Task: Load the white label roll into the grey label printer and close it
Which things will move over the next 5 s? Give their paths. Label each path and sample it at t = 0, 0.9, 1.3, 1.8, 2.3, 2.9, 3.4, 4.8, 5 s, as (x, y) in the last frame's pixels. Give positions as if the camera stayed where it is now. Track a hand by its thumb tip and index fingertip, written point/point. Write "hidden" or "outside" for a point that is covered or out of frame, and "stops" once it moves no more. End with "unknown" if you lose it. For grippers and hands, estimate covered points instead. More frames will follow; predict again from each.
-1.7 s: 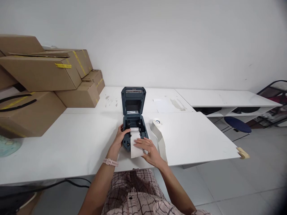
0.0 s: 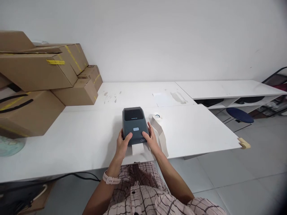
grey label printer: (135, 126) (134, 125) (135, 126) (134, 117) (133, 116) (135, 121) (134, 117) (133, 116) (133, 114)
small white label roll: (138, 149) (138, 149) (138, 149) (138, 149) (135, 127) (181, 123) (174, 129) (169, 131) (169, 131)
large white label roll: (157, 119) (157, 119) (157, 119) (157, 119) (157, 119) (157, 119) (157, 119) (141, 117) (134, 121)
left hand: (131, 131)/(127, 126) (130, 147)/(129, 154) (126, 138)/(122, 129) (127, 120)/(122, 115) (125, 126)/(125, 120) (131, 118)/(113, 107) (124, 100)/(118, 91) (126, 125)/(119, 113) (126, 124)/(116, 114)
right hand: (143, 131)/(148, 122) (134, 137)/(132, 126) (143, 137)/(146, 126) (141, 96)/(145, 88) (133, 125)/(132, 126) (178, 128)/(171, 118) (173, 133)/(170, 128) (144, 124)/(138, 113) (134, 127)/(129, 118)

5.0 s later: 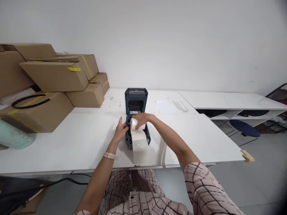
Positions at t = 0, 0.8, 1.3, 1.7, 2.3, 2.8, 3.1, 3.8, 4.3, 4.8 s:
grey label printer: (136, 118) (136, 119) (137, 118) (137, 120) (137, 128) (137, 128) (138, 129) (138, 127) (138, 127) (137, 119)
large white label roll: (137, 124) (136, 125) (137, 125) (137, 125) (137, 125) (137, 125) (142, 154) stops
left hand: (129, 127)/(121, 117) (129, 127)/(123, 119) (134, 138)/(126, 130) (132, 140)/(125, 133) (134, 133)/(129, 128) (134, 143)/(122, 137) (141, 154)/(139, 160) (131, 140)/(125, 132) (126, 134)/(124, 125) (129, 129)/(127, 127)
right hand: (137, 130)/(133, 122) (132, 144)/(131, 134) (143, 126)/(139, 120) (150, 89)/(142, 89) (147, 132)/(151, 126) (147, 133)/(150, 127) (147, 133)/(148, 127) (136, 140)/(135, 133) (153, 133)/(152, 124) (140, 96)/(148, 88)

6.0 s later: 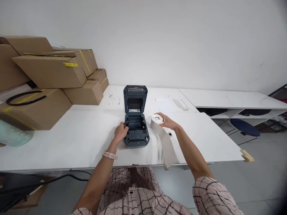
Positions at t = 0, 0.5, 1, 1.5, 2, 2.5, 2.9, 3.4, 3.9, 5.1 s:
grey label printer: (135, 118) (136, 118) (136, 118) (136, 117) (135, 117) (136, 117) (136, 117) (135, 118) (135, 128) (137, 128)
small white label roll: (170, 135) (170, 135) (166, 143) (176, 154) (136, 129) (135, 129) (135, 129) (135, 129) (135, 129) (137, 151)
left hand: (126, 127)/(126, 125) (126, 127)/(126, 125) (126, 127)/(126, 125) (126, 127)/(126, 125) (128, 127)/(126, 125) (131, 126)/(128, 123) (132, 126)/(128, 123) (136, 140)/(127, 131) (121, 128)/(116, 124) (136, 147)/(131, 156)
right hand: (158, 126)/(154, 116) (172, 135)/(167, 126) (161, 143)/(156, 137) (177, 165)/(165, 153) (134, 129)/(130, 125) (136, 139)/(130, 136) (134, 142)/(130, 137) (152, 81)/(152, 79) (145, 128)/(142, 122) (143, 135)/(145, 124)

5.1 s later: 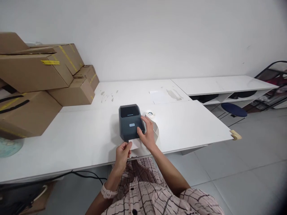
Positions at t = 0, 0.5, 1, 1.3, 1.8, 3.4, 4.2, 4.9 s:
grey label printer: (131, 122) (130, 121) (130, 117) (130, 112) stops
small white label roll: (135, 144) (131, 123) (131, 123) (131, 123) (132, 122) (160, 126) stops
large white label roll: (150, 116) (150, 116) (150, 116) (150, 116) (150, 116) (147, 110) (129, 119) (129, 119)
left hand: (133, 141)/(129, 149) (122, 137)/(119, 132) (119, 118)/(117, 112) (125, 122)/(120, 114) (122, 123)/(119, 114) (122, 122)/(115, 114) (121, 122)/(117, 115) (127, 128)/(118, 121)
right hand: (138, 128)/(139, 118) (130, 133)/(129, 125) (142, 103)/(144, 93) (130, 107)/(127, 105) (132, 125)/(126, 122) (143, 116)/(138, 109) (128, 137)/(127, 128) (129, 142)/(128, 128)

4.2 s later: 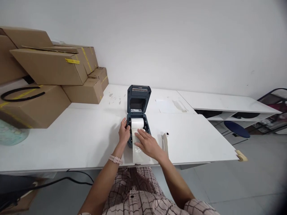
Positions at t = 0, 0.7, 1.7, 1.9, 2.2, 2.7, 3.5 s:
grey label printer: (137, 116) (138, 116) (139, 126) stops
large white label roll: (137, 124) (138, 124) (141, 153) (141, 153) (141, 153) (143, 152) (142, 155)
left hand: (128, 126)/(125, 118) (135, 132)/(125, 125) (133, 132)/(124, 128) (134, 134)/(125, 129) (134, 135)/(126, 129) (144, 155)/(142, 159) (132, 138)/(126, 130)
right hand: (136, 142)/(135, 133) (137, 148)/(136, 133) (148, 133)/(152, 124) (148, 134)/(151, 126) (148, 134)/(152, 126) (149, 134)/(151, 127) (150, 138)/(154, 128)

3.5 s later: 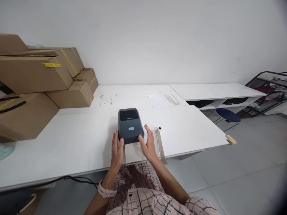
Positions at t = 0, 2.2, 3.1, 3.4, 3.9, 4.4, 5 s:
grey label printer: (130, 125) hidden (129, 115) stops
small white label roll: (159, 130) (159, 130) (132, 118) (129, 125) stops
large white label roll: (134, 152) (150, 117) stops
right hand: (141, 135)/(144, 125) (150, 121)/(148, 112) (133, 122)/(128, 117) (129, 127)/(124, 122) (133, 142)/(127, 138) (133, 148)/(128, 142) (135, 145)/(129, 142)

